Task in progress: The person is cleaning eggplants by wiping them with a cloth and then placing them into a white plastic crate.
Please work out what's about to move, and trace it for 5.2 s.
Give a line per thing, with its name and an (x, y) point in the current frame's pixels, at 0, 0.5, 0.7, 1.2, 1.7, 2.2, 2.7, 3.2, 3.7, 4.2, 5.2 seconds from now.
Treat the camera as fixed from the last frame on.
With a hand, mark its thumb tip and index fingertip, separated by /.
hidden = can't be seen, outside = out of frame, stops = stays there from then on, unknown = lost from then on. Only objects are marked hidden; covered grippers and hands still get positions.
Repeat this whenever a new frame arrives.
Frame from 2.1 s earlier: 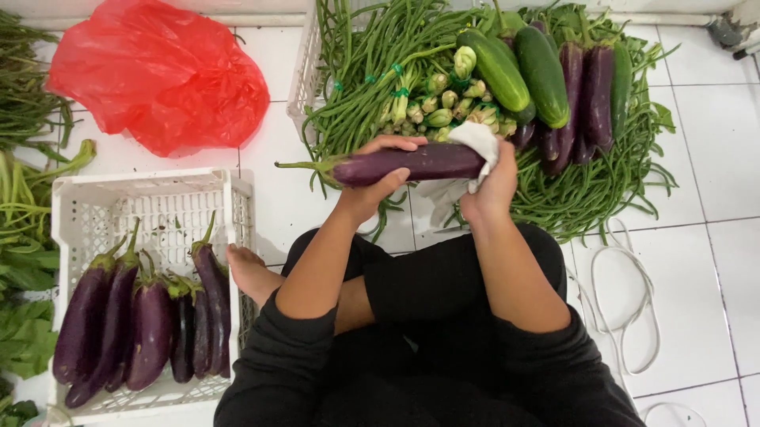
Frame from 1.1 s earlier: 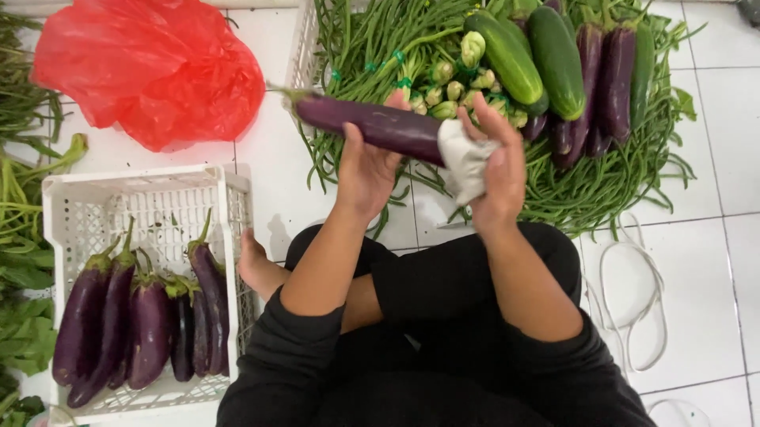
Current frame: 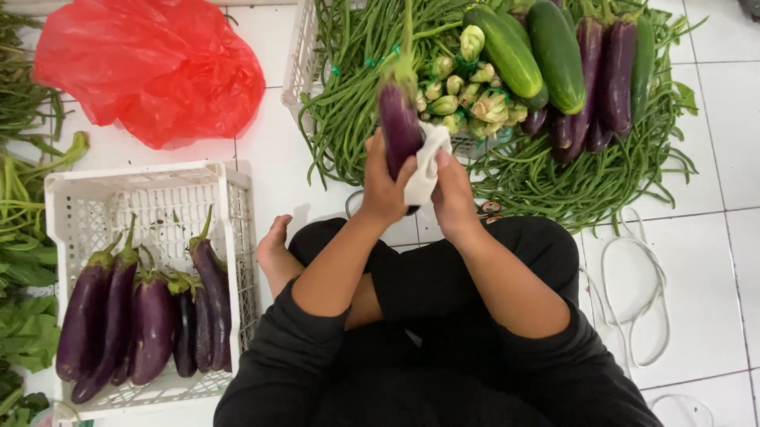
long purple eggplant: (401, 128) (368, 126) (394, 131) (352, 129) (429, 158) (374, 135) (340, 138) (451, 179) (339, 129) (430, 161) (368, 128)
white wiping cloth: (426, 161) (397, 173) (416, 169) (383, 188) (441, 162) (402, 186) (372, 198) (462, 152) (365, 199) (445, 158) (364, 197)
left hand: (415, 157)/(403, 120) (362, 135)/(394, 107) (395, 149)/(406, 117) (328, 132)/(361, 113) (386, 146)/(408, 140) (345, 141)/(376, 119) (309, 137)/(326, 107) (434, 184)/(438, 148) (314, 127)/(338, 95) (410, 151)/(428, 125) (352, 135)/(354, 104)
right hand: (447, 153)/(418, 136) (410, 166)/(400, 136) (419, 163)/(428, 123) (388, 186)/(395, 174) (448, 152)/(455, 142) (409, 175)/(417, 162) (386, 200)/(394, 177) (469, 143)/(476, 136) (374, 201)/(387, 186) (445, 148)/(460, 139) (369, 216)/(363, 202)

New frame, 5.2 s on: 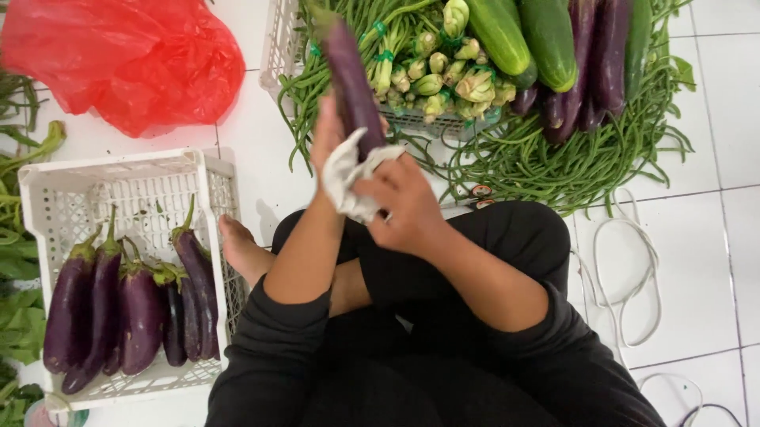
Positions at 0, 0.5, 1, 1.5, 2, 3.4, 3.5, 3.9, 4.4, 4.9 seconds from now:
long purple eggplant: (356, 104) (441, 171) (343, 106) (437, 161) (400, 157) (328, 112) (338, 113) (407, 165) (281, 126) (382, 145)
white wiping cloth: (353, 178) (473, 125) (358, 189) (465, 128) (404, 161) (340, 186) (349, 180) (420, 145) (370, 160) (485, 163)
left hand: (340, 113)/(342, 79) (434, 156)/(444, 108) (318, 108)/(323, 63) (426, 149)/(437, 104) (375, 150)/(395, 95) (321, 124)/(307, 69) (337, 126)/(321, 72) (393, 156)/(400, 111) (262, 139)/(260, 106) (370, 156)/(341, 113)
right hand: (358, 198)/(351, 183) (469, 115)/(474, 106) (368, 210)/(367, 196) (454, 128)/(476, 126) (398, 159)/(413, 157) (345, 207)/(353, 201) (360, 195)/(364, 187) (429, 142)/(436, 132) (390, 158)/(378, 135) (499, 178)/(512, 146)

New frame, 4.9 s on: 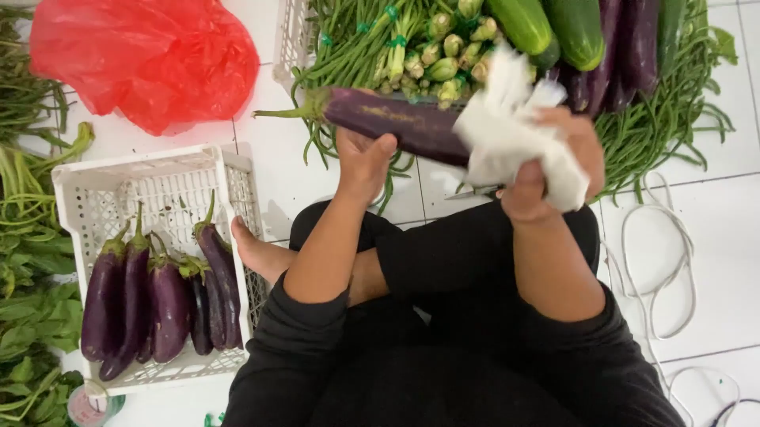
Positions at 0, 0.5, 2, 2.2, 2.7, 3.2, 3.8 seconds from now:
long purple eggplant: (410, 126) (437, 114) (441, 118) (444, 122) (430, 109) (445, 113) (438, 123)
white wiping cloth: (515, 133) (549, 103) (539, 91) (536, 85) (520, 92) (537, 92) (515, 121)
left hand: (398, 137)/(369, 96) (422, 132)/(408, 93) (441, 138)/(432, 105) (455, 139)/(446, 109) (423, 107)/(417, 87) (433, 116)/(426, 95) (423, 117)/(424, 95)
right hand: (530, 147)/(543, 114) (575, 110)/(572, 80) (552, 82)/(553, 78) (554, 72)/(552, 77) (542, 73)/(546, 92) (566, 87)/(568, 77) (546, 128)/(544, 115)

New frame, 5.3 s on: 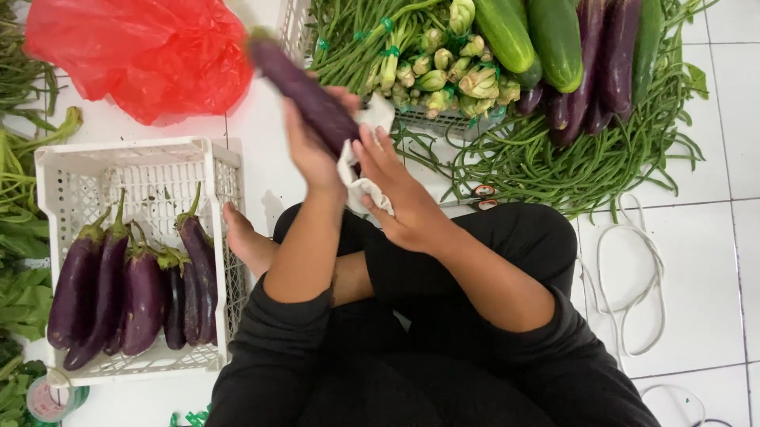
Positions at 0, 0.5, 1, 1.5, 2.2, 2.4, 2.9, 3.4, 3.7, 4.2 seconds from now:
long purple eggplant: (318, 107) (401, 125) (421, 151) (422, 152) (425, 205) (437, 217) (441, 248) (406, 185) (456, 182) (383, 167)
white wiping cloth: (366, 164) (483, 134) (494, 131) (497, 125) (498, 156) (501, 155) (505, 173) (434, 243) (485, 208) (418, 191)
left hand: (287, 104)/(316, 78) (421, 137)/(393, 103) (441, 171)/(426, 138) (436, 171)/(424, 133) (446, 229)/(429, 179) (471, 245)/(460, 197) (473, 261)/(463, 214) (417, 215)/(402, 175) (440, 218)/(430, 167) (401, 195)/(366, 163)
right hand: (361, 195)/(357, 141) (511, 113)/(507, 109) (520, 100)/(514, 105) (535, 94)/(530, 94) (567, 131)/(525, 136) (542, 122)/(526, 126) (540, 141)/(514, 152) (438, 229)/(461, 147) (489, 196)/(502, 124) (408, 205)/(416, 156)

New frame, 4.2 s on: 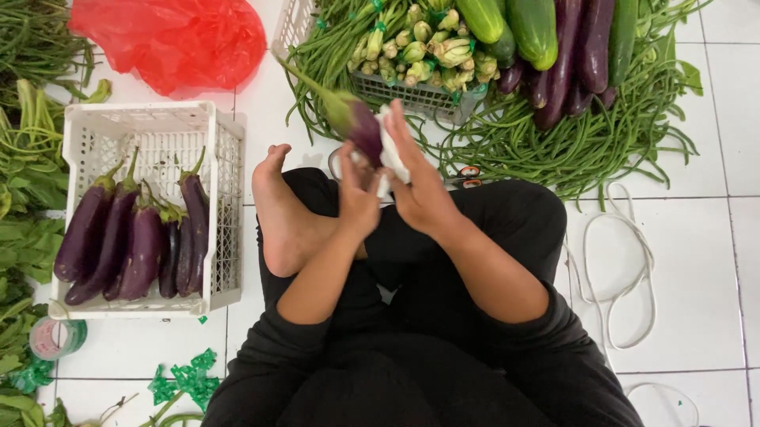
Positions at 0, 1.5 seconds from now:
long purple eggplant: (366, 133) (302, 114)
white wiping cloth: (392, 148) (350, 173)
left hand: (386, 168)/(356, 137) (298, 140)/(302, 111)
right hand: (383, 163)/(389, 112) (354, 213)/(348, 162)

